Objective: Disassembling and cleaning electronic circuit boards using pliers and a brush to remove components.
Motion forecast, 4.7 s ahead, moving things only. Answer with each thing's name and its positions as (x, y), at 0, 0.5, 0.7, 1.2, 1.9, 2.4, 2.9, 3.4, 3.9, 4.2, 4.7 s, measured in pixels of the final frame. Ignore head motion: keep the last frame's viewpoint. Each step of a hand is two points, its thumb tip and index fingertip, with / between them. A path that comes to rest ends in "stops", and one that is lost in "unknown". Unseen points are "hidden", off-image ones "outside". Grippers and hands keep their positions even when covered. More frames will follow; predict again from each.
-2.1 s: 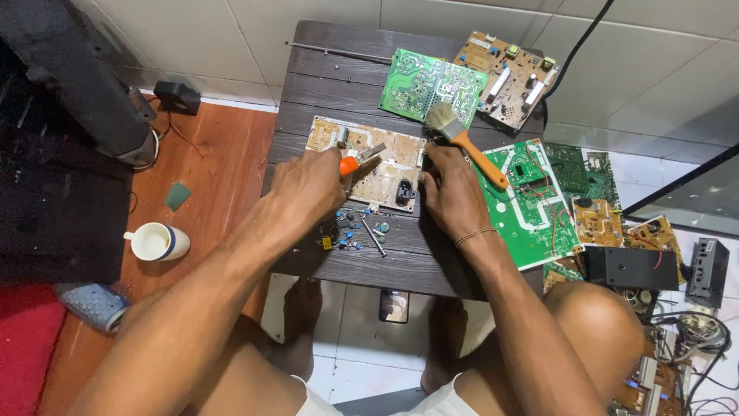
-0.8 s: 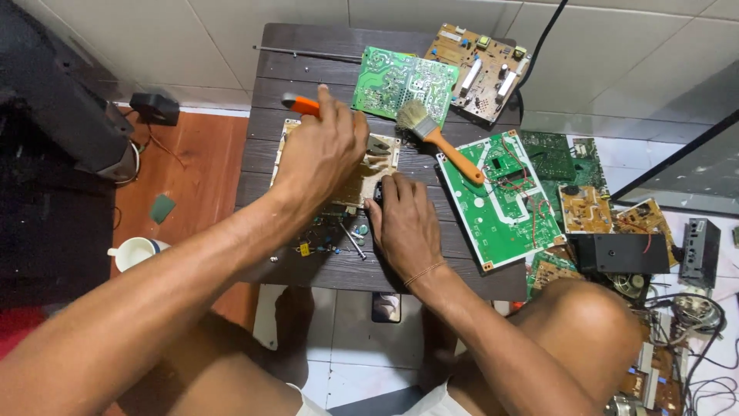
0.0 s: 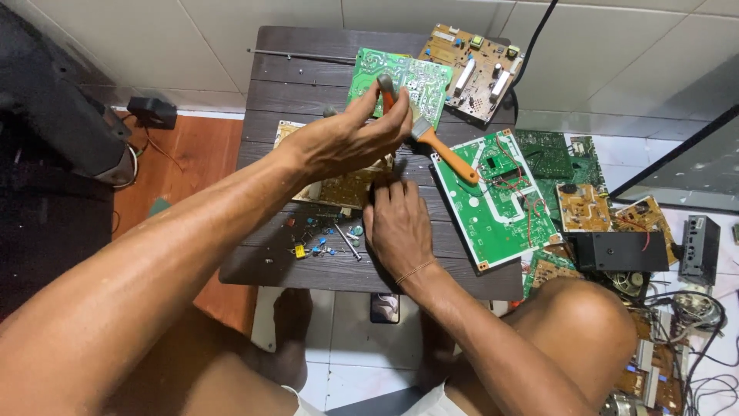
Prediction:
orange-handled pliers: (385, 113) (404, 123) (414, 112) (397, 108) (364, 102) (372, 106) (364, 122) (343, 127) (343, 130) (376, 112) (391, 120)
left hand: (357, 96)/(395, 99) (391, 103)/(405, 114) (409, 102)/(424, 115) (399, 120)/(401, 111) (370, 100)/(357, 93) (367, 89)/(378, 91) (364, 101)/(358, 105) (359, 116)/(346, 103) (347, 114)/(342, 105) (361, 85)/(389, 82) (386, 83)/(396, 82)
right hand: (371, 206)/(378, 188) (365, 199)/(379, 184) (365, 203)/(379, 201) (365, 197)/(373, 196) (368, 200)/(379, 181) (366, 199)/(376, 183) (372, 201)/(375, 191) (366, 200)/(374, 182) (366, 200)/(375, 181) (370, 200)/(375, 190) (375, 206)/(375, 212)

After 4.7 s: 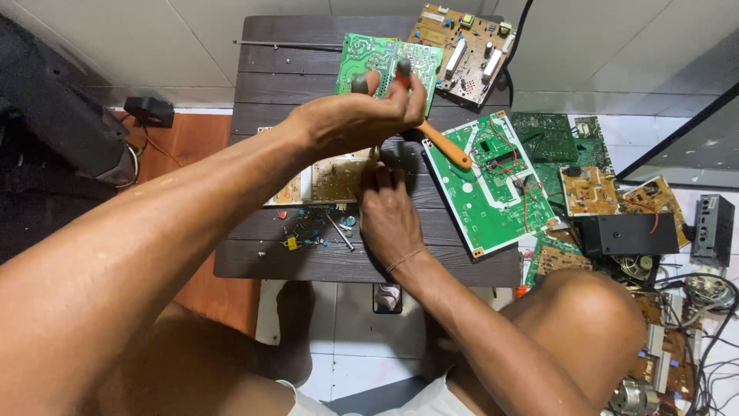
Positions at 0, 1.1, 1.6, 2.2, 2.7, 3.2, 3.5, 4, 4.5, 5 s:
orange-handled pliers: (381, 110) (360, 96) (342, 90) (331, 143) (314, 138) (309, 143) (333, 148) (324, 158) (316, 168) (310, 155)
left hand: (374, 71)/(385, 70) (347, 61)/(383, 72) (351, 83)/(353, 74) (314, 145)/(313, 149) (312, 166)/(309, 167) (304, 158)/(297, 154) (328, 149)/(321, 150) (372, 134)/(361, 128) (324, 180)/(310, 188) (319, 162)/(293, 171)
right hand: (372, 200)/(373, 206) (359, 187)/(366, 183) (359, 190)/(368, 169) (356, 186)/(368, 169) (350, 187)/(362, 170) (346, 188)/(361, 175) (349, 190)/(358, 175) (338, 191)/(355, 177) (343, 188)/(355, 172) (346, 187)/(358, 170)

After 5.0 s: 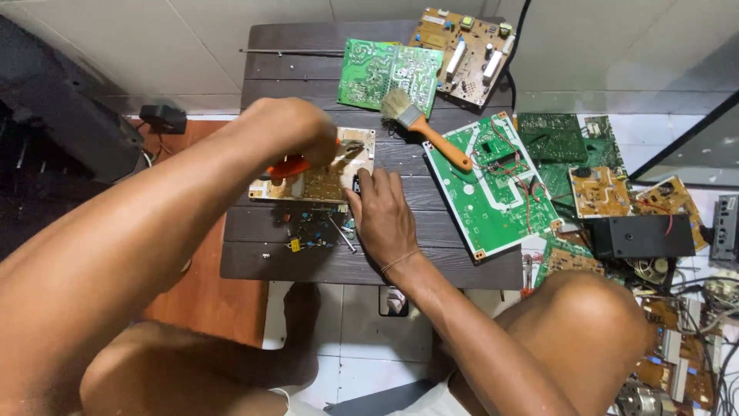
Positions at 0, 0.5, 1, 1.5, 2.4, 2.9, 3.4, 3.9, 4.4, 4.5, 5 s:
orange-handled pliers: (312, 157) hidden hidden hidden hidden (338, 119) (309, 138) (297, 127) hidden hidden hidden
tan stripped circuit board: (312, 165) (313, 168) (292, 141) (292, 140) (319, 179) (285, 132) (289, 139) (304, 159) (309, 161) stops
left hand: (321, 164)/(295, 173) (354, 150)/(348, 154) (387, 164)/(391, 148) (392, 166)/(366, 139) (366, 137)/(359, 137) (370, 146)/(351, 132) (317, 161)/(323, 147) (318, 143)/(314, 128) (322, 140)/(318, 141) (334, 137)/(330, 132) (337, 141)/(326, 149)
right hand: (348, 188)/(360, 171) (345, 196)/(352, 181) (354, 200)/(349, 207) (351, 206)/(345, 206) (343, 192)/(349, 172) (343, 202)/(343, 207) (352, 194)/(347, 191) (354, 195)/(349, 195) (343, 188)/(344, 174) (338, 193)/(342, 176) (345, 185)/(345, 178)

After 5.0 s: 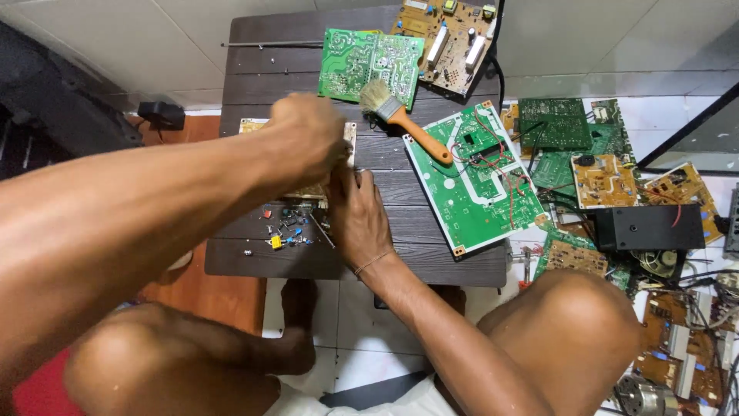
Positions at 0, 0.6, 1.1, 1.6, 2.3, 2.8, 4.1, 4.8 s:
orange-handled pliers: hidden (292, 137) (313, 139) (322, 132) (301, 122) (294, 119) hidden (302, 126)
tan stripped circuit board: (297, 159) (298, 161) (296, 159) (299, 159) (269, 136) (277, 140) (298, 166) (297, 165)
left hand: (325, 139)/(314, 147) (305, 141)/(298, 122) (294, 157)/(298, 151) (289, 159)/(275, 143) (325, 147)/(306, 138) (320, 158)/(304, 139) (294, 173)/(291, 152) (314, 138)/(298, 129)

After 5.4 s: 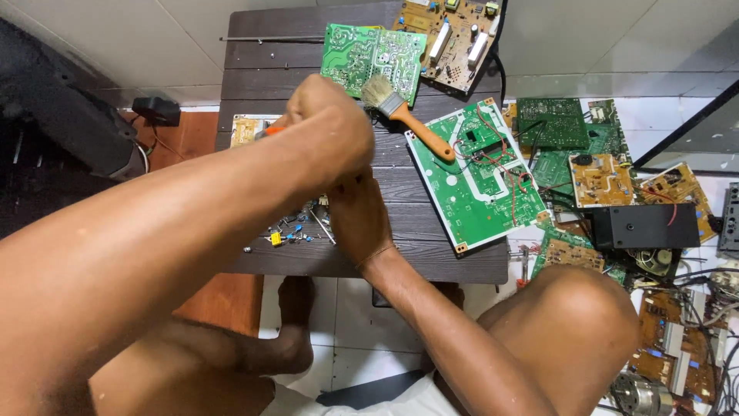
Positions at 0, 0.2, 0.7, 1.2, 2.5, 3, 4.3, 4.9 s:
orange-handled pliers: (289, 131) (298, 128) (302, 119) (313, 127) hidden (312, 128) hidden (311, 128)
tan stripped circuit board: (266, 135) (263, 135) (268, 137) (298, 158) hidden (299, 156) stops
left hand: (325, 160)/(295, 142) (328, 150)/(296, 132) (294, 160)/(286, 119) (303, 135)/(283, 137) (359, 146)/(345, 122) (304, 130)/(289, 141) (295, 158)/(291, 141) (294, 139)/(290, 143)
right hand: (337, 195)/(322, 172) (333, 190)/(327, 176) (339, 193)/(327, 170) (333, 185)/(337, 161) (332, 192)/(332, 194) (337, 185)/(334, 173) (334, 178)/(332, 170) (337, 188)/(333, 170)

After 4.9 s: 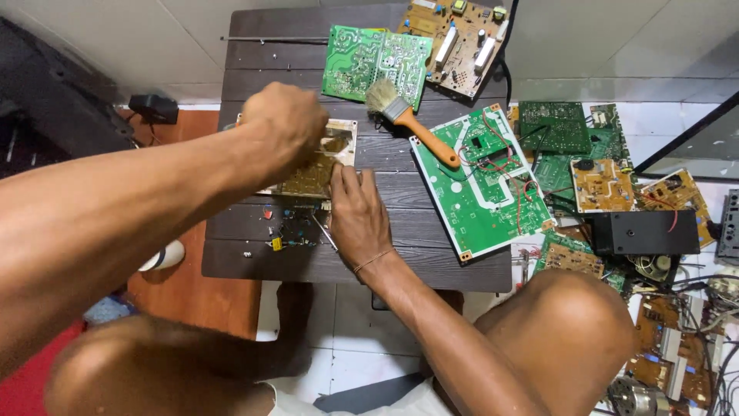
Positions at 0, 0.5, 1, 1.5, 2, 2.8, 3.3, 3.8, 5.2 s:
orange-handled pliers: (314, 127) (305, 115) (324, 126) (295, 128) (294, 95) (306, 128) (313, 147) (310, 155) (305, 140)
tan stripped circuit board: (301, 158) (296, 156) (303, 158) (300, 159) (292, 154) (296, 166) (293, 161) (292, 154) (283, 157)
left hand: (297, 137)/(292, 141) (310, 114)/(282, 113) (309, 147)/(309, 138) (310, 125)/(307, 135) (311, 88)/(299, 79) (330, 132)/(314, 143) (293, 164)/(290, 166) (302, 169)/(292, 177) (305, 168)/(287, 157)

